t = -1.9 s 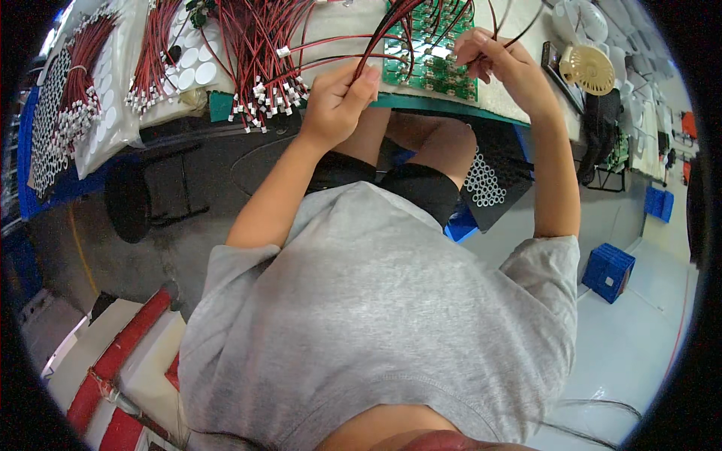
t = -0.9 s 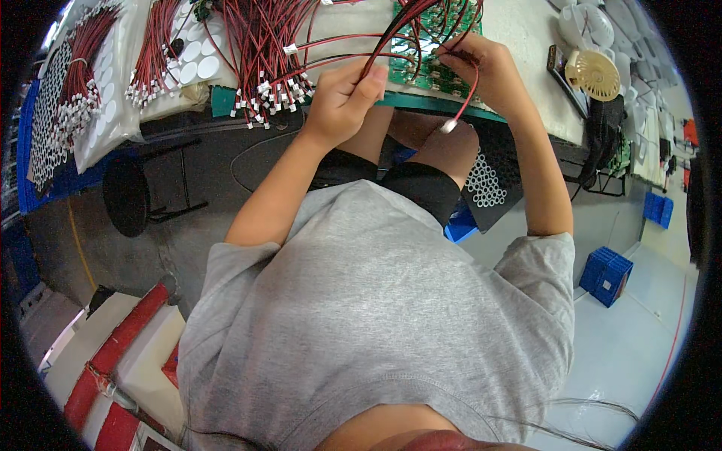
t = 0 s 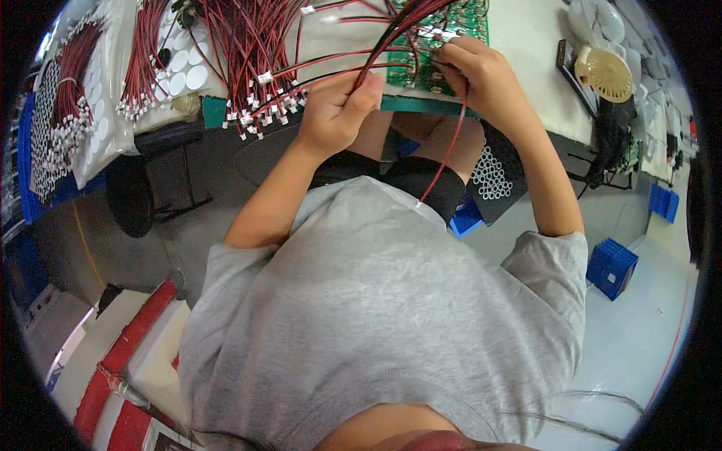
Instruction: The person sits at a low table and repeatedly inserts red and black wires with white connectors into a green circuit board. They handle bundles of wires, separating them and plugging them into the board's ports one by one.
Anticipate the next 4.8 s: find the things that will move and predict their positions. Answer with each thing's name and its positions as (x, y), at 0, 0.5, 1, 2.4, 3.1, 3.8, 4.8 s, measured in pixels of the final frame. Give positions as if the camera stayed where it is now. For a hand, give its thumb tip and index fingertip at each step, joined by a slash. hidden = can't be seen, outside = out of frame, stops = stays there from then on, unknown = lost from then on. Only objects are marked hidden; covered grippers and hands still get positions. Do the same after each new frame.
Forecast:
bundle of red and black wires: (395, 29) (390, 22) (387, 26) (380, 27) (379, 31) (493, 147) (540, 28)
red and black wire with white connector: hidden (513, 21) (473, 29) (429, 137) (379, 113) (404, 141) (404, 141)
left hand: (374, 82)/(371, 104) (374, 69)/(368, 95) (375, 74)/(369, 97) (372, 71)/(367, 96) (373, 73)/(370, 95) (418, 221)/(414, 195) (370, 123)/(381, 98)
right hand: (446, 66)/(446, 57) (467, 66)/(459, 64) (447, 70)/(448, 64) (457, 81)/(453, 75) (446, 88)/(448, 78) (466, 201)/(460, 138) (485, 42)/(479, 37)

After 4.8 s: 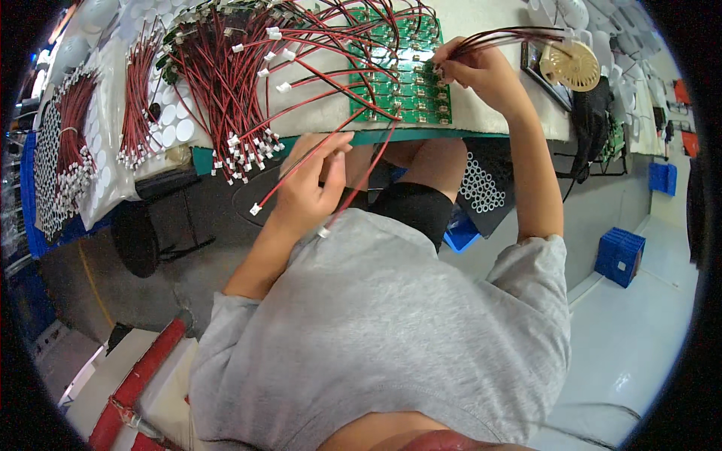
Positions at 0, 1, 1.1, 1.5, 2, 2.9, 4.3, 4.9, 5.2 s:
bundle of red and black wires: (496, 36) (442, 38) (441, 38) (435, 40) (444, 37) (459, 32) (432, 40) (502, 42) (475, 32)
left hand: (340, 159)/(347, 136) (350, 126)/(356, 111) (351, 126)/(356, 112) (352, 129)/(356, 112) (350, 123)/(355, 111) stops
right hand: (444, 62)/(438, 58) (427, 39)/(434, 39) (426, 38)/(433, 38) (424, 40)/(433, 37) (427, 41)/(432, 37) (447, 43)/(447, 40) (430, 54)/(429, 48) (458, 44)/(456, 45) (448, 53)/(445, 50)

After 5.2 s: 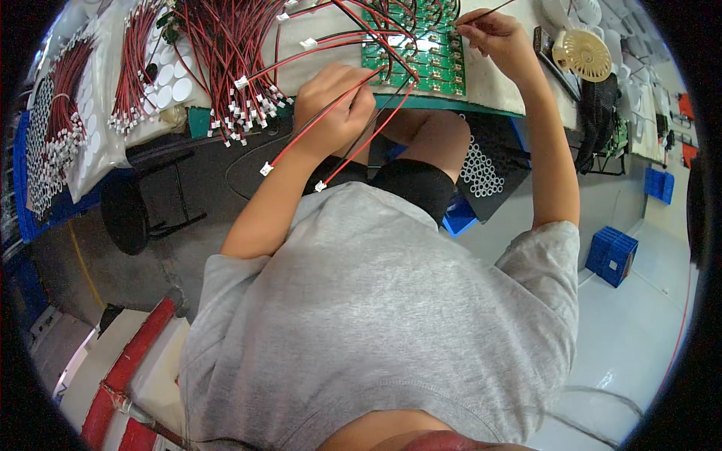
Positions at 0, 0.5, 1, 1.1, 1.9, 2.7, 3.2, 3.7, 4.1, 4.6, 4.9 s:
bundle of red and black wires: (491, 11) (474, 14) (514, 13) (521, 14) outside outside outside hidden hidden hidden hidden
bundle of red and black wires: hidden hidden hidden hidden hidden (114, 51) (84, 49) hidden hidden hidden (538, 208)
left hand: (364, 88)/(368, 75) (363, 90)/(370, 78) (305, 171)/(314, 163) (210, 173)/(224, 164) (129, 64)/(117, 74) (117, 62)/(112, 73) (87, 62)/(90, 65) (69, 52)/(79, 51) unknown
right hand: (462, 29)/(459, 25) (463, 32)/(460, 24) (493, 24)/(478, 33) (472, 31)/(460, 41) (442, 34)/(447, 32) (434, 32)/(440, 34) (436, 32)/(443, 31) (436, 36)/(445, 32) (475, 64)/(475, 60) (459, 93)/(447, 63) (464, 225)/(346, 48)

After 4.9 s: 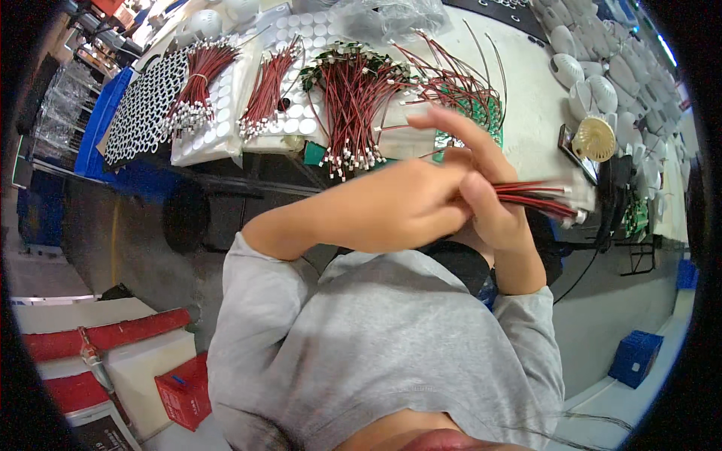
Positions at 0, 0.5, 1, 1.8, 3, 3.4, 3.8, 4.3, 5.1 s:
bundle of red and black wires: (519, 194) (574, 150) (551, 120) (521, 125) (516, 130) (489, 127) (490, 126) (484, 125) (490, 128)
left hand: (465, 205)/(461, 194) (319, 110)/(330, 98) (291, 114)/(292, 108) (299, 116)/(302, 109) stops
right hand: (474, 177)/(436, 117) (550, 145)/(550, 156) (527, 143)/(526, 141) (504, 139)/(507, 135) (496, 148)/(496, 144) (488, 142)/(488, 132) (491, 142)/(490, 134) stops

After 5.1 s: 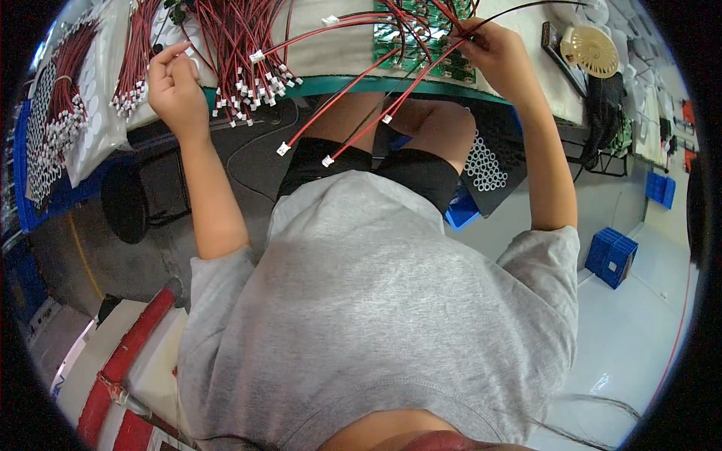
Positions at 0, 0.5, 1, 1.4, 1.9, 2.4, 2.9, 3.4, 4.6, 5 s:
bundle of red and black wires: (453, 18) (452, 21) (436, 24) (413, 29) (431, 24) (455, 56) (443, 66) (449, 71) (510, 41) (499, 32)
right hand: (460, 41)/(455, 30) (450, 43)/(454, 35) (451, 49)/(454, 42) (453, 54)/(458, 43) (457, 47)/(459, 40) (466, 56)/(461, 46) (465, 61)/(461, 56) (464, 62)/(458, 51) (477, 61)/(467, 66) (465, 67)/(460, 62)

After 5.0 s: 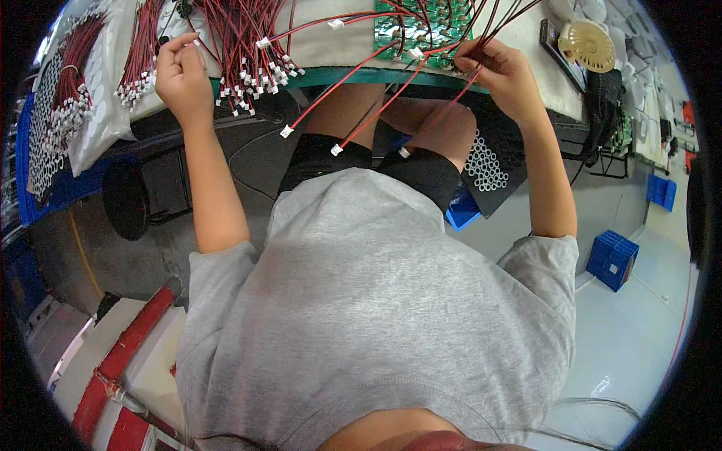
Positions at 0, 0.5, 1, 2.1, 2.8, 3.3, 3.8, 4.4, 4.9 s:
bundle of red and black wires: (496, 27) (483, 28) (429, 38) (496, 18) (482, 18) (500, 21) (514, 35) (576, 40) (511, 34)
right hand: (464, 61)/(459, 56) (461, 67)/(456, 57) (457, 80)/(456, 65) (478, 39)/(474, 34) (483, 43)/(478, 36) (478, 50)/(474, 42) (478, 55)/(473, 46) (529, 38)/(506, 44) (477, 59)/(473, 52)

